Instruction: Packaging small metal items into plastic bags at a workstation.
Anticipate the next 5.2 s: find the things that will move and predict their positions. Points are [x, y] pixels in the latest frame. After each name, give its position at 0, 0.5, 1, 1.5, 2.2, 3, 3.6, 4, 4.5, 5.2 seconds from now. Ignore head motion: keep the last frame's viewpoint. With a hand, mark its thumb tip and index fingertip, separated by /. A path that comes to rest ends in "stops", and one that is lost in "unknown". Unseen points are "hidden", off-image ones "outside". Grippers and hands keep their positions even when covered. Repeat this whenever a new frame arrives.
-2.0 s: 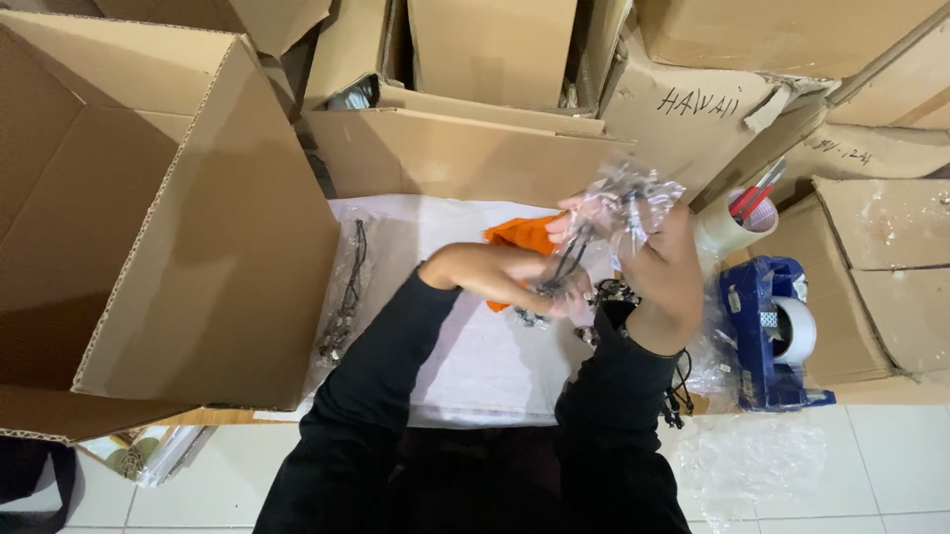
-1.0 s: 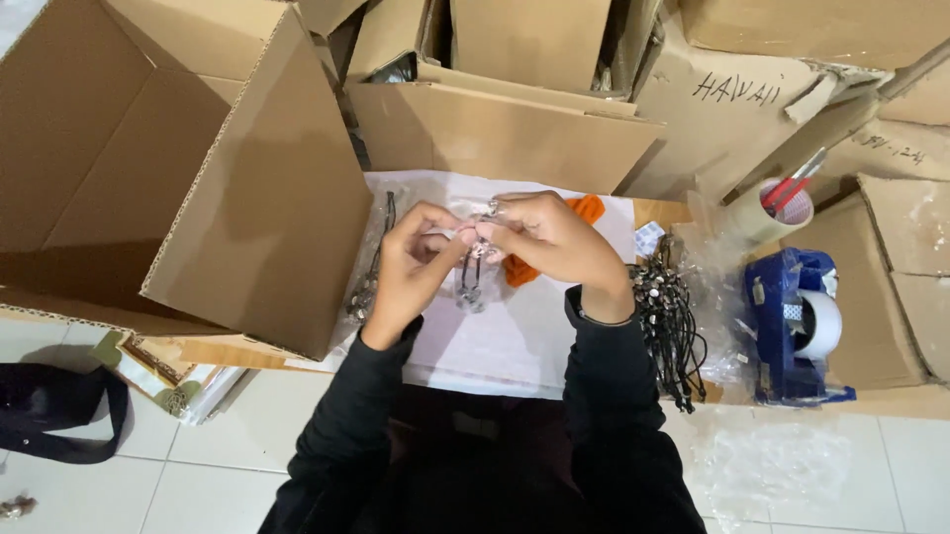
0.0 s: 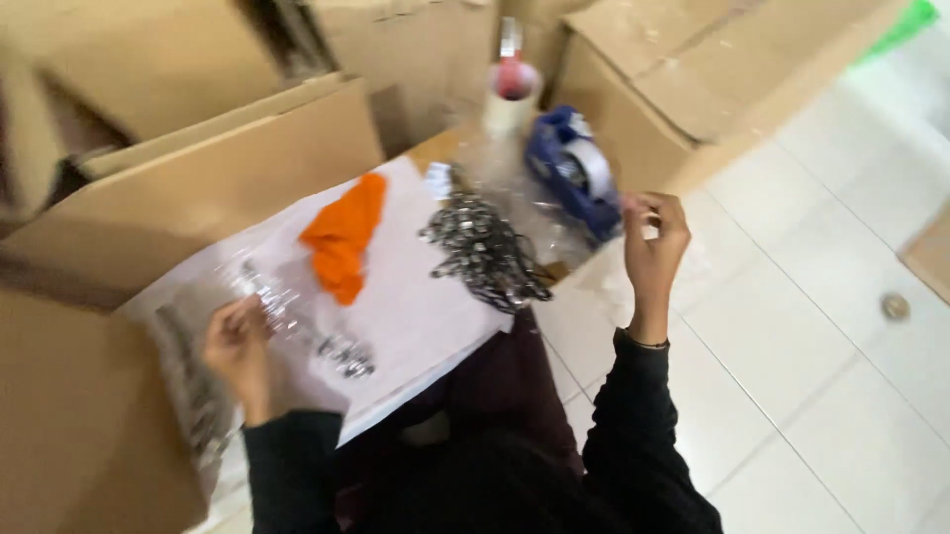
cord necklace in clear plastic bag: [297, 322] [287, 317] [312, 298] [329, 306] stops
left hand: [258, 300]/[252, 304] [233, 293]/[231, 299] [266, 269]/[262, 270] [288, 276]/[287, 277] stops
right hand: [628, 201]/[633, 198] [620, 161]/[610, 177] [647, 187]/[641, 199] [677, 229]/[668, 241] [671, 253]/[671, 272] stops

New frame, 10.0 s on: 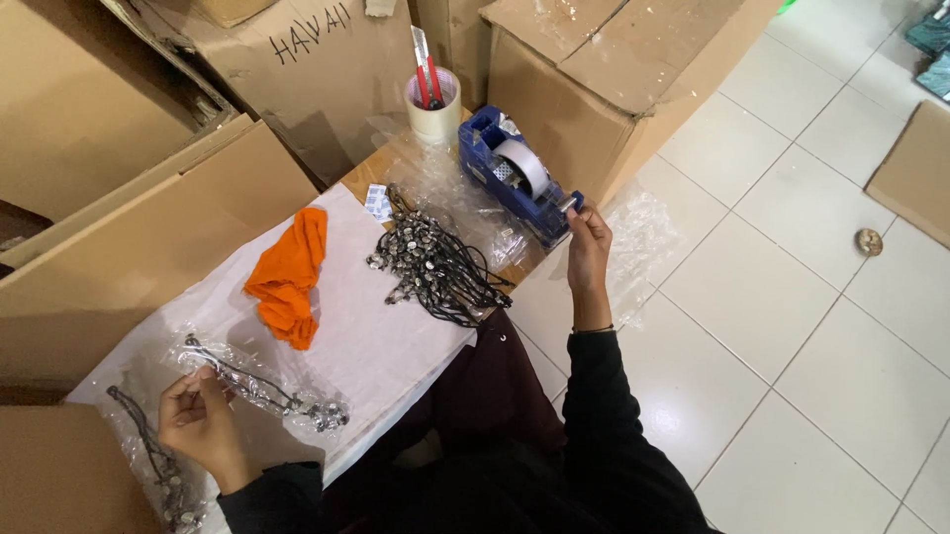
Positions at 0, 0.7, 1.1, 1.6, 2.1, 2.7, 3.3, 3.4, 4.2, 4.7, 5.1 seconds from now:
piece of clear tape: hidden hidden hidden [568, 212] [568, 220] [491, 283] [277, 365] [254, 363] [223, 365] stops
left hand: [203, 371]/[199, 376] [202, 373]/[198, 376] [202, 372]/[198, 374] [201, 372]/[195, 375] [199, 373]/[196, 375] [204, 377]/[194, 380] [200, 360]/[191, 361] [200, 362]/[191, 360] [208, 370]/[202, 366] [213, 369]/[204, 365] [209, 377]/[155, 372]
right hand: [570, 210]/[578, 232] [568, 212]/[581, 235] [568, 213]/[580, 232] [565, 215]/[582, 235] [568, 221]/[569, 234] [488, 286]/[489, 286] [291, 359]/[290, 357] [267, 362]/[267, 362] [230, 365]/[236, 357] [223, 353]/[228, 348] [230, 357]/[233, 353]

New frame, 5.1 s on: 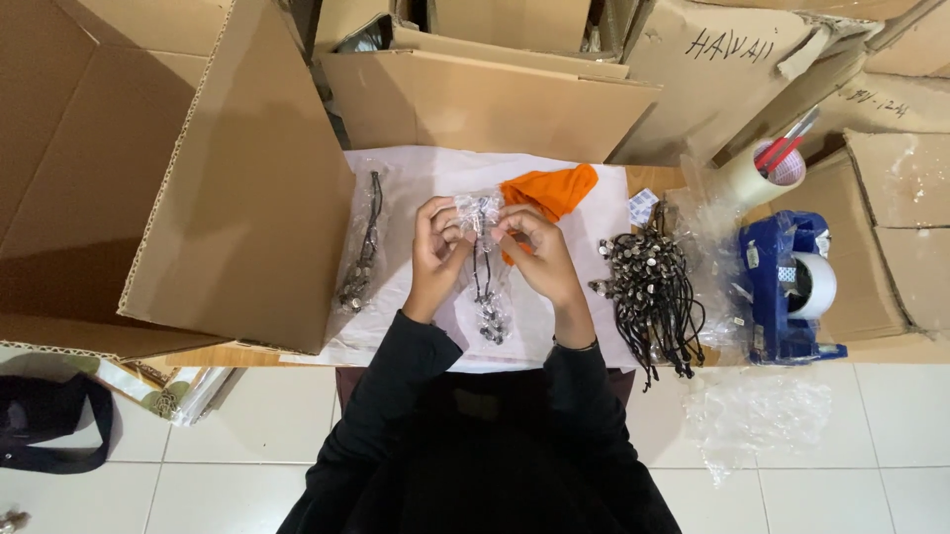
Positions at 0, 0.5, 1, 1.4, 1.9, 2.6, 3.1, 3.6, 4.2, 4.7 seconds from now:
cord necklace in clear plastic bag: [484, 270] [482, 278] [494, 297] [496, 301] [499, 301] [503, 302] [502, 307] [497, 310] [497, 307] [470, 269]
piece of clear tape: [491, 231] [504, 247] [504, 264] [498, 268] [501, 271] [504, 273] hidden hidden hidden hidden
left hand: [469, 234]/[446, 199] [473, 241]/[471, 208] [493, 257]/[491, 229] [496, 259]/[493, 229] [485, 273]/[497, 230] [499, 284]/[502, 235] [499, 282]/[501, 236] [495, 270]/[497, 235] [496, 267]/[490, 225] [470, 312]/[471, 286]
right hand: [496, 233]/[499, 233] [511, 256]/[513, 254] [508, 272]/[513, 270] [503, 276]/[508, 276] [508, 278]/[510, 275] [509, 278]/[512, 276] [512, 274]/[546, 257] [503, 294]/[540, 256] [494, 295]/[519, 259] [505, 268]/[526, 244]

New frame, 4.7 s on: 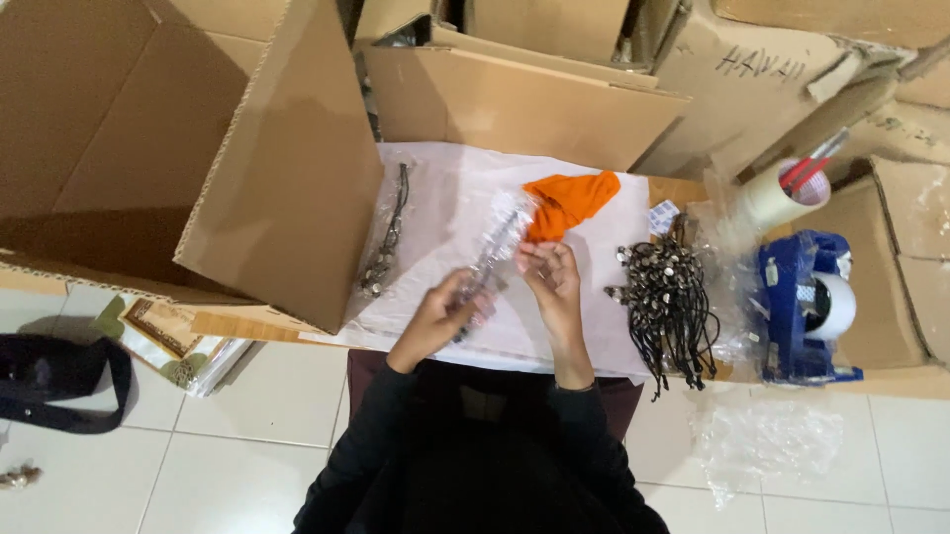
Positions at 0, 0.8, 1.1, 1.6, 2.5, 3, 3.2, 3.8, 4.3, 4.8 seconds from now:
cord necklace in clear plastic bag: [490, 261] [438, 216] [432, 210] [424, 224] stops
black cord necklace with metal beads: hidden hidden hidden hidden [714, 297] [559, 269] [546, 257] [530, 250] stops
left hand: [486, 304]/[489, 279] [471, 256]/[433, 221] [477, 249]/[422, 221] [482, 258]/[460, 223] [493, 276]/[486, 238] [557, 244]/[547, 230] [531, 216]/[526, 204] [544, 231]/[539, 217] [542, 229]/[543, 220] [520, 210]/[525, 210]
right hand: [522, 266]/[544, 244] [513, 286]/[524, 270] [545, 293]/[559, 285] [695, 328]/[701, 332] [730, 257]/[720, 251] [558, 220]/[549, 215] [544, 236]/[549, 229] [536, 236]/[543, 220] [546, 224]/[560, 224] [524, 241]/[531, 216]

